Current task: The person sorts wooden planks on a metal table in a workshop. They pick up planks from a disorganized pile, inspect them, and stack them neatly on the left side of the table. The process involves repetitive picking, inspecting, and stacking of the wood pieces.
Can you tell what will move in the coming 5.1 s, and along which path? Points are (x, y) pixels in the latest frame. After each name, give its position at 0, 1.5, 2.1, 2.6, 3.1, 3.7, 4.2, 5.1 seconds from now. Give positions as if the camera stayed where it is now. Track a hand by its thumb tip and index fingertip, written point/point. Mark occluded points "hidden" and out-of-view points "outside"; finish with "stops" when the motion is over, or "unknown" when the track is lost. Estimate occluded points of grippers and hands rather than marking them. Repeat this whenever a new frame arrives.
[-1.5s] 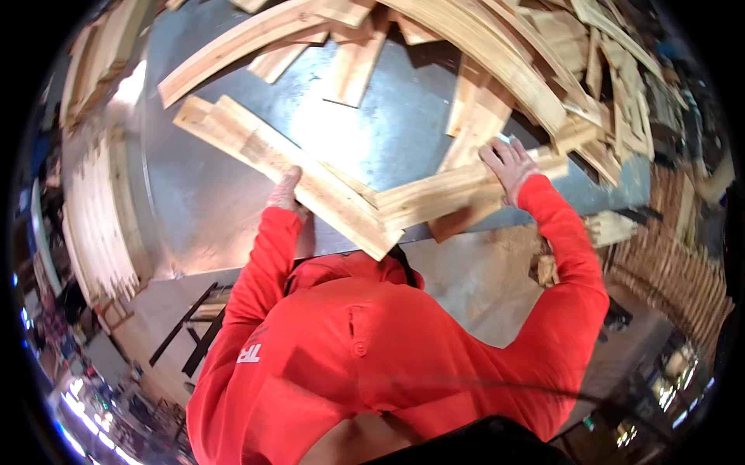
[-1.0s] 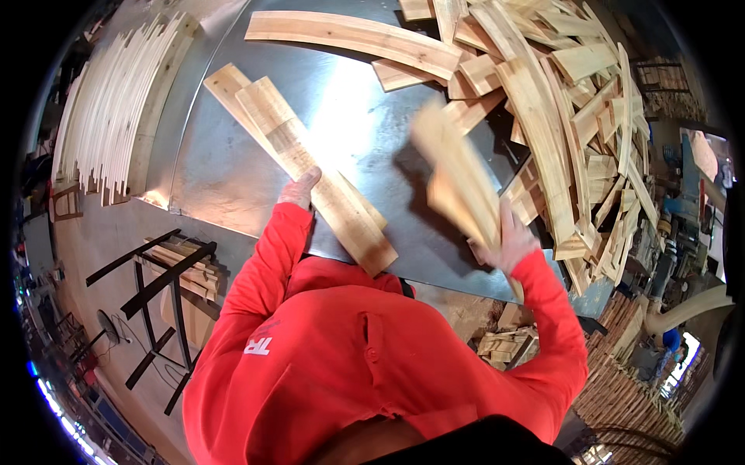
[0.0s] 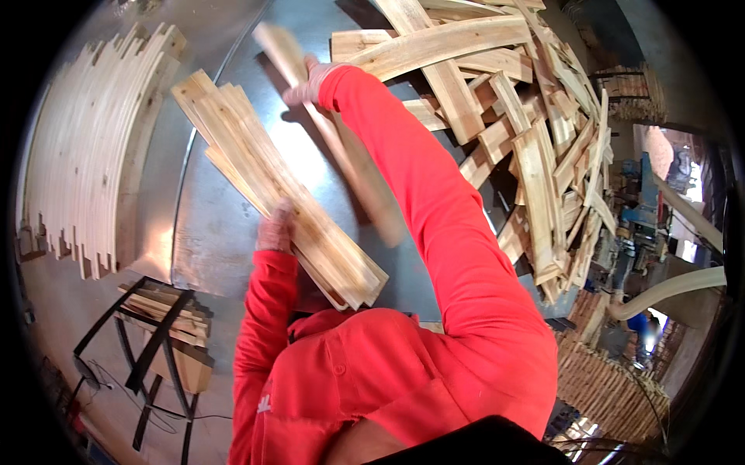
bundle of wooden planks: (279, 192) (244, 232) (245, 188) (252, 162) (261, 180) (167, 143) hidden hidden
long wooden plank: (332, 134) (356, 163) (325, 143) (294, 169) hidden hidden hidden hidden
knotty wooden plank: hidden hidden hidden hidden hidden hidden (399, 104) (421, 181)
left hand: (281, 203)/(281, 194) (248, 189)/(202, 161) (265, 222)/(206, 184) (282, 235)/(217, 201) (214, 226)/(238, 202) (173, 248)/(129, 229) (308, 215)/(278, 165) (416, 266)/(400, 225)
right hand: (285, 105)/(313, 62) (357, 173)/(317, 176) (268, 192)/(301, 157) (280, 197)/(293, 157) (276, 213)/(274, 188) (185, 221)/(177, 182) (339, 153)/(335, 143) (464, 185)/(451, 171)

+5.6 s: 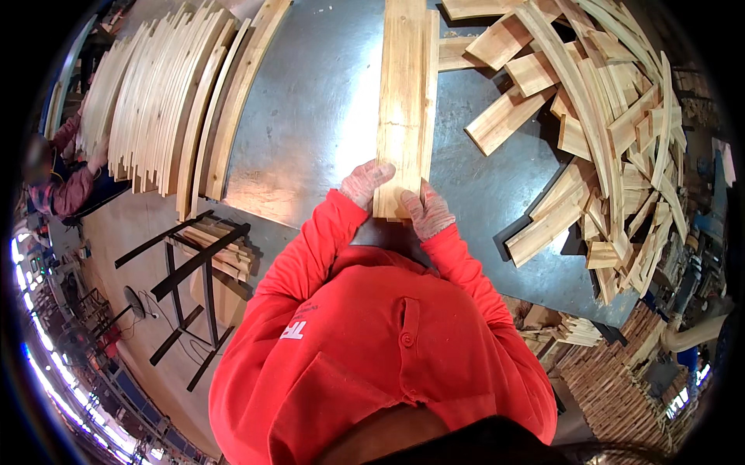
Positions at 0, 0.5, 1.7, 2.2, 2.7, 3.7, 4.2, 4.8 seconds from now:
knotty wooden plank: (428, 105) (416, 108) (475, 127) (475, 127) (475, 127) hidden hidden hidden
pale wooden plank: (402, 99) outside hidden hidden hidden hidden hidden hidden
small bundle of wooden planks: hidden hidden (476, 171) (453, 169) (386, 172) (360, 137) (364, 112) (224, 77)
wide wooden plank: hidden hidden (622, 173) (622, 173) (560, 114) hidden hidden hidden
left hand: (392, 168)/(402, 159) (411, 165)/(378, 130) (481, 172)/(474, 160) (457, 190)/(457, 183) (396, 176)/(385, 169) (344, 160)/(347, 166) (282, 142)/(253, 127) (206, 155)/(172, 131)
right hand: (404, 193)/(407, 176) (421, 31)/(429, 21) (561, 170)/(576, 155) (504, 225)/(519, 185) (542, 129)/(557, 78) (367, 152)/(372, 135) (344, 167)/(392, 125) (209, 139)/(239, 99)

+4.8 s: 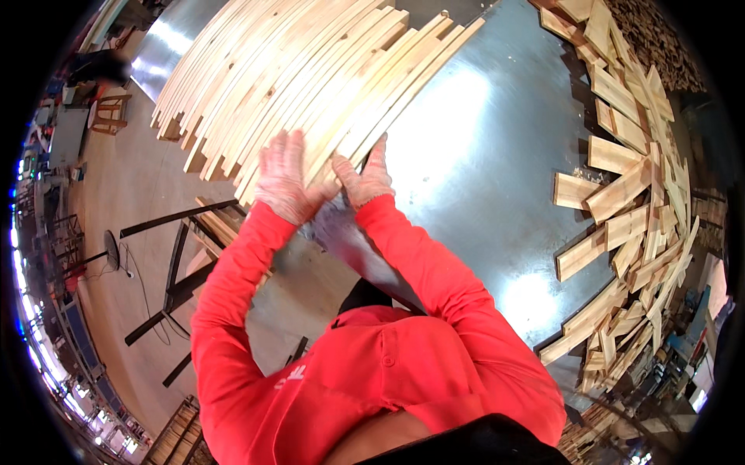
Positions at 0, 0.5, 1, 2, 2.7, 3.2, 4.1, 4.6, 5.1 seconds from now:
small bundle of wooden planks: (390, 105) (360, 76) hidden hidden hidden hidden hidden hidden hidden
tan wooden plank: hidden hidden hidden (626, 130) (554, 272) (540, 257) (498, 226) (488, 230) (468, 224)
reddish wooden plank: hidden hidden hidden (588, 195) (559, 319) (556, 340) stops
light wooden plank: hidden hidden hidden hidden (603, 195) (550, 202) (499, 233) hidden hidden
pair of knotty wooden planks: hidden hidden hidden hidden (524, 276) (524, 276) (538, 257) (499, 241) (505, 246)
left hand: (328, 185)/(296, 131) (292, 155)/(285, 119) (497, 198)/(497, 153) (600, 120)/(577, 95) (569, 229)/(560, 176) (515, 214)/(511, 203) (481, 263)/(477, 237) (472, 244)/(462, 228) (457, 234)/(460, 224)
right hand: (337, 166)/(384, 134) (356, 137)/(364, 111) (589, 189)/(619, 198) (619, 189)/(612, 174) (553, 328)/(571, 326) (571, 280)/(582, 260) (489, 317)/(529, 297) (470, 273)/(494, 246) (494, 286)/(515, 272)

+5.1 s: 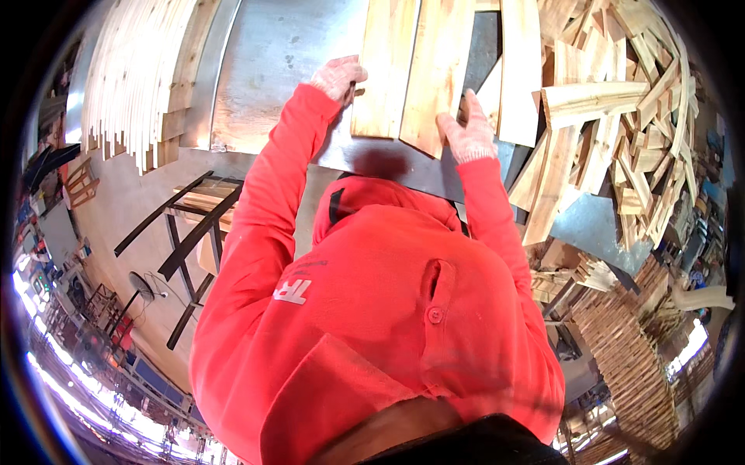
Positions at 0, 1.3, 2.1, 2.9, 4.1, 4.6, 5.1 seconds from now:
tan wooden plank: (384, 64) (444, 56) hidden hidden hidden hidden hidden
pair of knotty wooden planks: (440, 70) (552, 175) (545, 189) (558, 219) (589, 231) (581, 305) (571, 281)
left hand: (363, 73)/(368, 66) (463, 57)/(424, 11) (587, 212)/(600, 172) (574, 157)/(582, 158) (623, 191)/(615, 197) (606, 236)/(600, 224) (588, 219)/(583, 210)
right hand: (442, 114)/(467, 93) (581, 241)/(591, 230) (625, 192)/(633, 184) (543, 290)/(556, 274) (572, 278)/(563, 262) (575, 308)/(575, 303) (577, 277)/(573, 281)

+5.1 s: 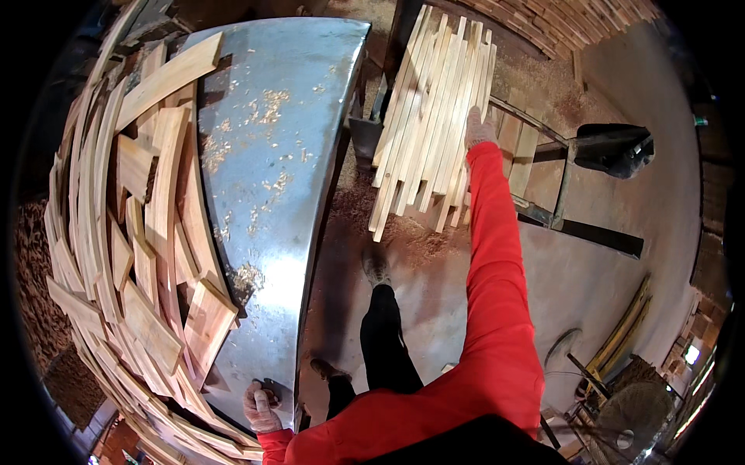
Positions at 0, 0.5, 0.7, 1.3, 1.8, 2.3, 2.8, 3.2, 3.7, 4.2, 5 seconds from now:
reddish wooden plank: (249, 461) (249, 461) (249, 461) (249, 461) (249, 461) (249, 461) (221, 445) (221, 462) hidden hidden hidden
stack of wooden planks: outside outside outside outside (239, 458) (257, 456) (245, 453) outside (230, 462) (222, 457) outside
long smooth wooden plank: hidden hidden hidden hidden hidden hidden hidden hidden (168, 448) (165, 428) outside
left hand: (258, 392)/(257, 384) (251, 386)/(256, 388) (250, 379)/(254, 380) outside outside/(252, 456) (260, 461)/(260, 452) (249, 462)/(251, 454) outside outside outside outside
right hand: (466, 120)/(479, 117) (461, 130)/(467, 125) (467, 127)/(473, 117) (235, 445)/(212, 423) (206, 449)/(187, 437) (242, 461)/(218, 451) (257, 454)/(226, 443) outside/(222, 450) (205, 454)/(193, 445) (166, 413)/(148, 404) outside

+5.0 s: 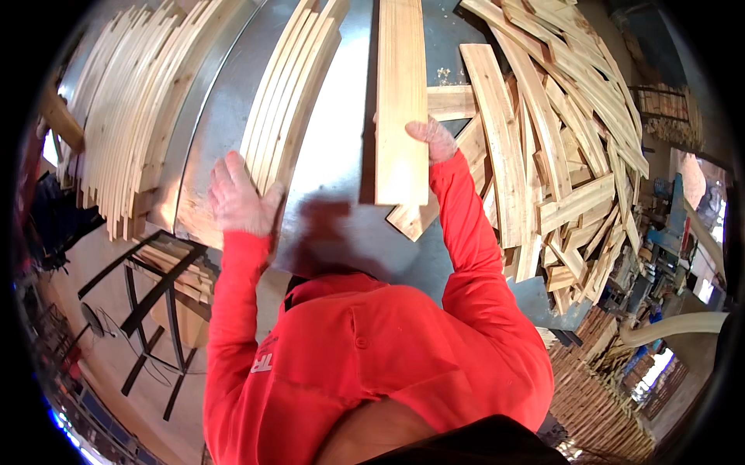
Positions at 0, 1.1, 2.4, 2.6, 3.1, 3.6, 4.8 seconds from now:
stack of wooden planks: (289, 99) (281, 108) (277, 145) (266, 138) (286, 134) (285, 145) (271, 169)
pale wooden plank: (498, 137) (490, 108) hidden hidden hidden hidden hidden
left hand: (284, 189)/(232, 153) outside (217, 185)/(214, 179) (212, 174)/(215, 167) (231, 169)/(202, 161) (283, 190)/(238, 167) (425, 189)/(427, 173)
right hand: (409, 127)/(382, 108) (489, 186)/(519, 158) (278, 214)/(309, 161) (277, 235)/(284, 192) (398, 4)/(399, 10) (286, 181)/(302, 161) (510, 205)/(537, 174)

